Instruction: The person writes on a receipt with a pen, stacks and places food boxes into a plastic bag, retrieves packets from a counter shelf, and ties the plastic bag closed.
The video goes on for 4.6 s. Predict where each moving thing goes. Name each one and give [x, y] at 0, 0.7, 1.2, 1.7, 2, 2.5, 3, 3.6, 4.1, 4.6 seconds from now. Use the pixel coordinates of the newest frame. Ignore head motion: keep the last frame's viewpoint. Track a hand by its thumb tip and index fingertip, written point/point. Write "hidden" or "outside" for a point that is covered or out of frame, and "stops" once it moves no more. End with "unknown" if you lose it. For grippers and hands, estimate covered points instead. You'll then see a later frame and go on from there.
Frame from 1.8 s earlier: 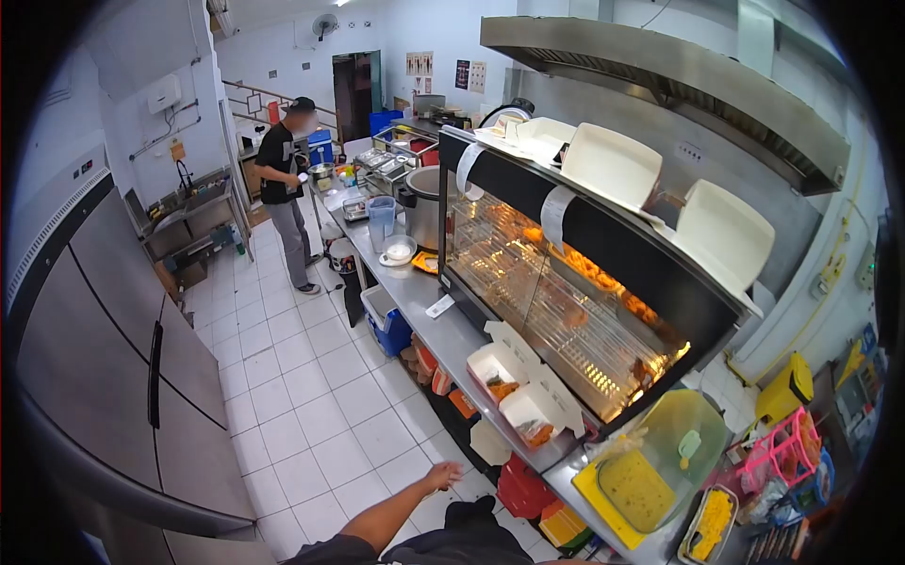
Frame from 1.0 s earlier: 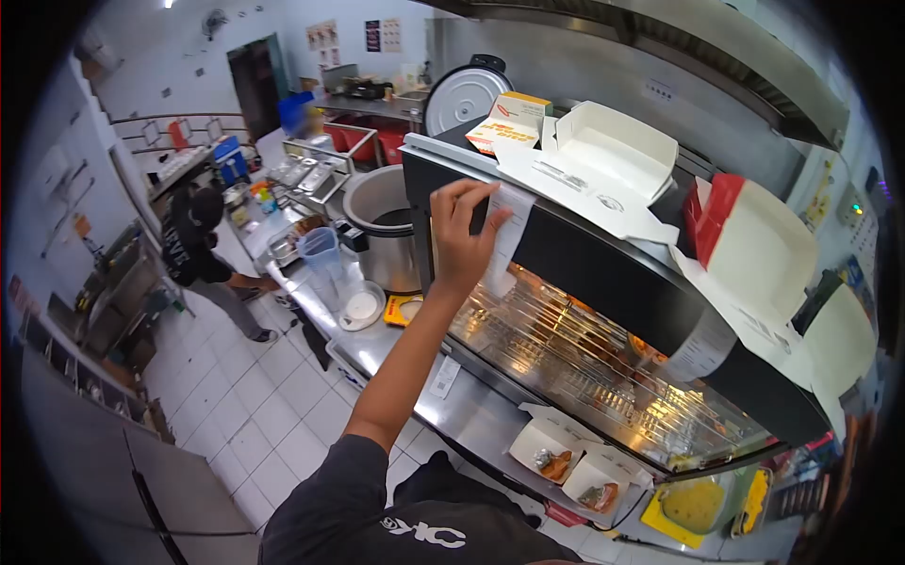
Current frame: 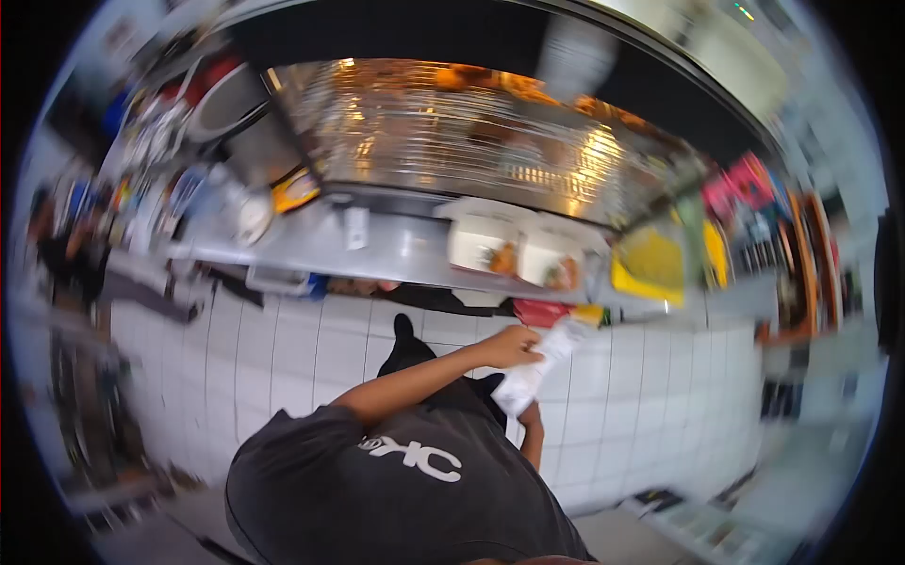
white paper receipt: [539, 366] [619, 410] [721, 413] [749, 366] [744, 318] [735, 282] stops
black pen: hidden hidden hidden hidden hidden hidden hidden [761, 230] [749, 286] [744, 280]
left hand: [541, 360]/[535, 352] [652, 409]/[654, 405] [753, 391]/[750, 394] [767, 337]/[766, 343] [763, 298]/[762, 286] [744, 290]/[743, 276] [740, 285]/[739, 273] stops
right hand: [509, 398]/[512, 394] [614, 430]/[615, 422] [712, 437]/[706, 435] [750, 393]/[746, 392] [754, 341]/[749, 341] [756, 312]/[753, 313] [755, 240]/[754, 232] [763, 236]/[765, 232] [753, 277]/[746, 279] [738, 279]/[737, 276]

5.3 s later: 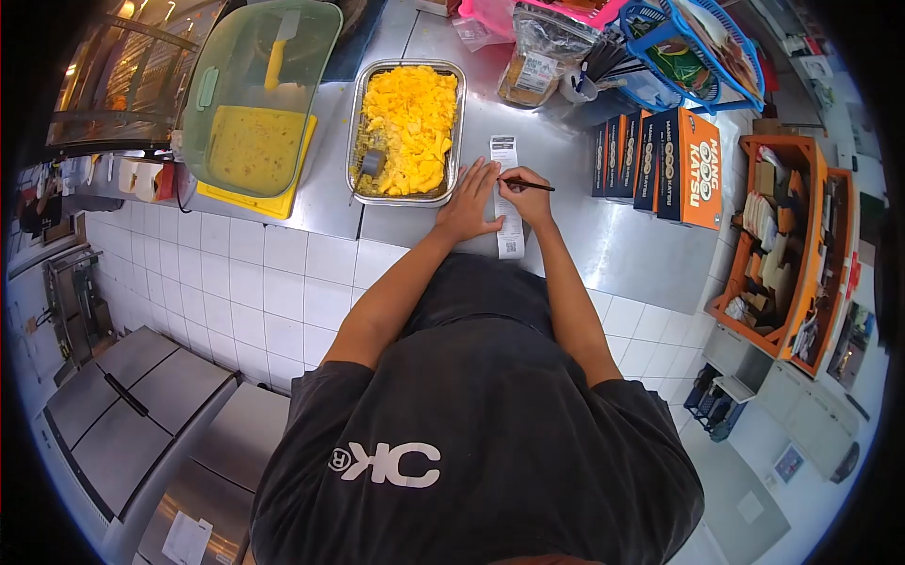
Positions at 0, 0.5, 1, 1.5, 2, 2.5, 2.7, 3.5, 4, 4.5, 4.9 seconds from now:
black pen: [526, 184] [530, 204] [531, 204] [542, 205] [533, 227] [538, 215] [540, 199] [512, 197] stops
right hand: [502, 181]/[505, 176] [504, 202]/[508, 198] [505, 203]/[508, 198] [510, 205]/[514, 200] [513, 229]/[514, 222] [515, 212]/[518, 206] [516, 197]/[519, 191] [512, 192]/[528, 194] [637, 267]/[633, 266] [729, 195]/[729, 191] [721, 216]/[723, 214]

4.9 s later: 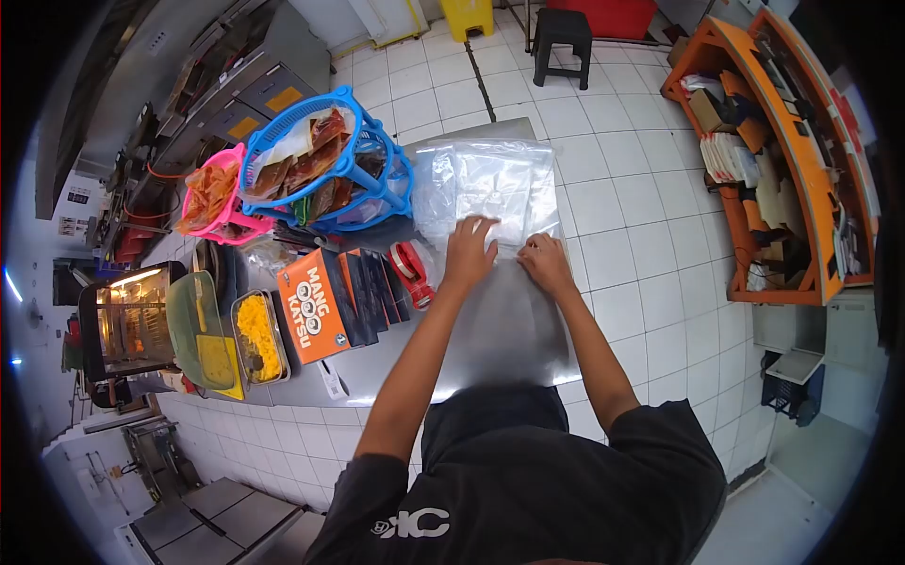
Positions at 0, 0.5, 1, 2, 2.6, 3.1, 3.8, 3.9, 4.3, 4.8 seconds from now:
clear plastic bag: [492, 198] [500, 210] [475, 239] [455, 390] [414, 438] [371, 519] [419, 538] [406, 539] [384, 564] [393, 506]
left hand: [497, 241]/[495, 223] [481, 198]/[473, 197] [505, 270]/[500, 246] [394, 406]/[422, 376] [360, 447]/[358, 433] [400, 516]/[402, 508] [410, 541]/[411, 544] [408, 557]/[403, 557] [409, 551]/[373, 548] [381, 500]/[368, 493]
right hand: [523, 259]/[523, 255] [520, 240]/[522, 229] [496, 225]/[495, 218] [466, 418]/[461, 410] [473, 371]/[474, 374] [414, 494]/[418, 486] [431, 490]/[434, 491] [440, 481]/[443, 482] [403, 533]/[403, 536] [419, 479]/[410, 476]

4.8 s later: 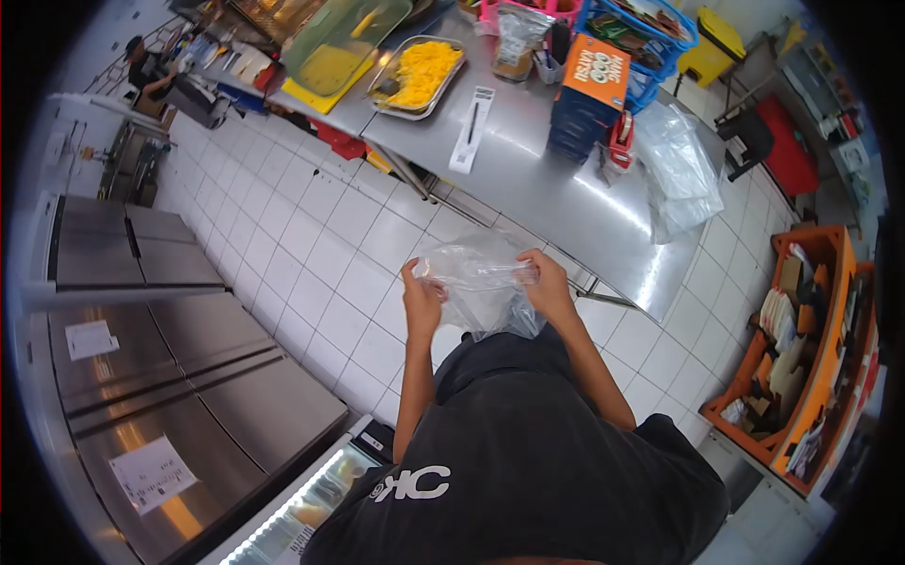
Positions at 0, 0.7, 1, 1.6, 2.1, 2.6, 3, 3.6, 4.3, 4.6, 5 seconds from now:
clear plastic bag: [481, 282] [585, 205] [599, 206] [629, 211] [604, 215] [598, 211] [597, 204] [607, 180] stops
stack of orange food boxes: [595, 73] [595, 73] [595, 73] [595, 73] [595, 73] [595, 73] [595, 73] [600, 73] [646, 179] [630, 197] [643, 201]
left hand: [434, 283]/[423, 265] [540, 213]/[537, 203] [526, 193]/[526, 189] [578, 186]/[575, 160] [577, 206]/[590, 187] [568, 232]/[584, 192] [570, 242]/[583, 203] [595, 28]/[605, 53] [632, 141]/[629, 137] [616, 168]/[613, 172] [629, 179]/[627, 175]
right hand: [528, 276]/[524, 265] [611, 227]/[615, 214] [645, 220]/[653, 208] [670, 226]/[682, 207] [629, 223]/[628, 204] [618, 242]/[617, 209] [619, 230]/[617, 196] [610, 106]/[599, 118] [654, 232]/[643, 222] [635, 233]/[639, 234] [659, 241]/[653, 243]

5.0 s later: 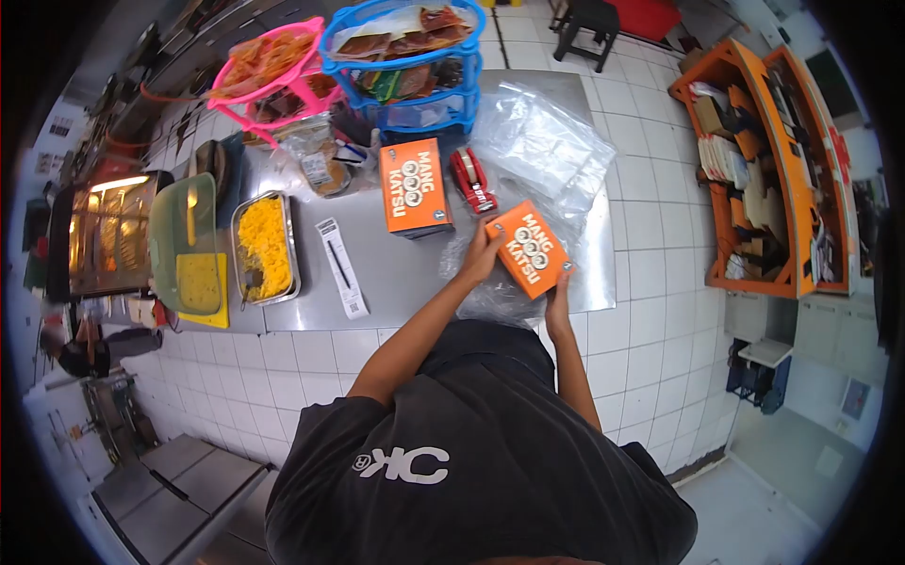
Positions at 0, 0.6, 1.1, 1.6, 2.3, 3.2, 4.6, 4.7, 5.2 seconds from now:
clear plastic bag: [502, 282] [480, 273] [465, 269] [499, 277] [499, 277] [487, 287] [516, 286] stops
stack of orange food boxes: [529, 249] [543, 233] stops
stack of orange food boxes: [414, 186] [414, 186] [414, 186] [417, 189] [483, 288] [515, 294] stops
orange food box: [431, 218] [431, 218] [431, 218] [431, 218] [431, 218] [431, 218] [426, 198] [421, 201] [443, 266]
left hand: [503, 230]/[499, 221] [476, 307]/[483, 291] [378, 234]/[391, 251] [393, 161]/[398, 163] [446, 268]/[447, 245] [470, 265]/[467, 260] [415, 175]/[405, 162] [407, 186]/[394, 176] [424, 288]/[406, 274]
right hand: [567, 271]/[564, 259] [487, 268]/[474, 254] [457, 270]/[460, 253] [433, 216]/[443, 213] [505, 310]/[516, 293] [542, 308]/[541, 302] [427, 225]/[437, 236] [419, 222]/[442, 231] [483, 249]/[491, 225]

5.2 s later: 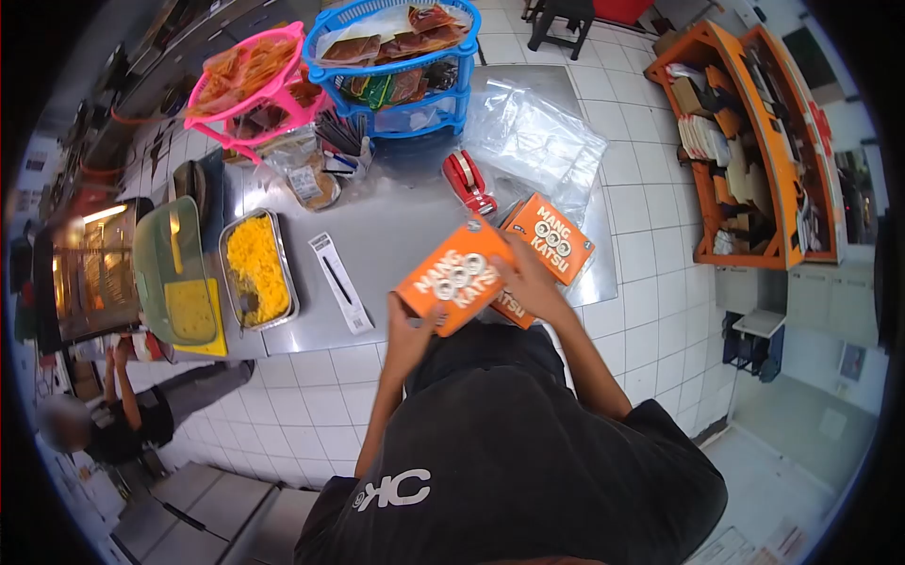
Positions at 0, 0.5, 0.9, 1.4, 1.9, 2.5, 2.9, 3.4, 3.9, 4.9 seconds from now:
clear plastic bag: [544, 290] [559, 282] [564, 280] [563, 277] [563, 277] [535, 242] [531, 242] [524, 244] [525, 248] [517, 254]
orange food box: [455, 278] [533, 275] stops
left hand: [437, 303]/[416, 288] [456, 305]/[449, 306] [461, 296]/[460, 296] [468, 280]/[463, 260] [468, 282]/[472, 258] [516, 221]/[510, 211] [516, 228]/[503, 210] [525, 234]/[515, 222] [532, 236]/[525, 226] [491, 301]/[478, 304]
right hand: [496, 259]/[500, 232] [574, 225]/[571, 223] [545, 184]/[552, 179] [524, 180]/[524, 179] [515, 178]/[516, 176] [509, 188]/[511, 182] [513, 192]/[515, 189] [496, 189]/[498, 188] [517, 193]/[515, 191] [578, 226]/[588, 218]

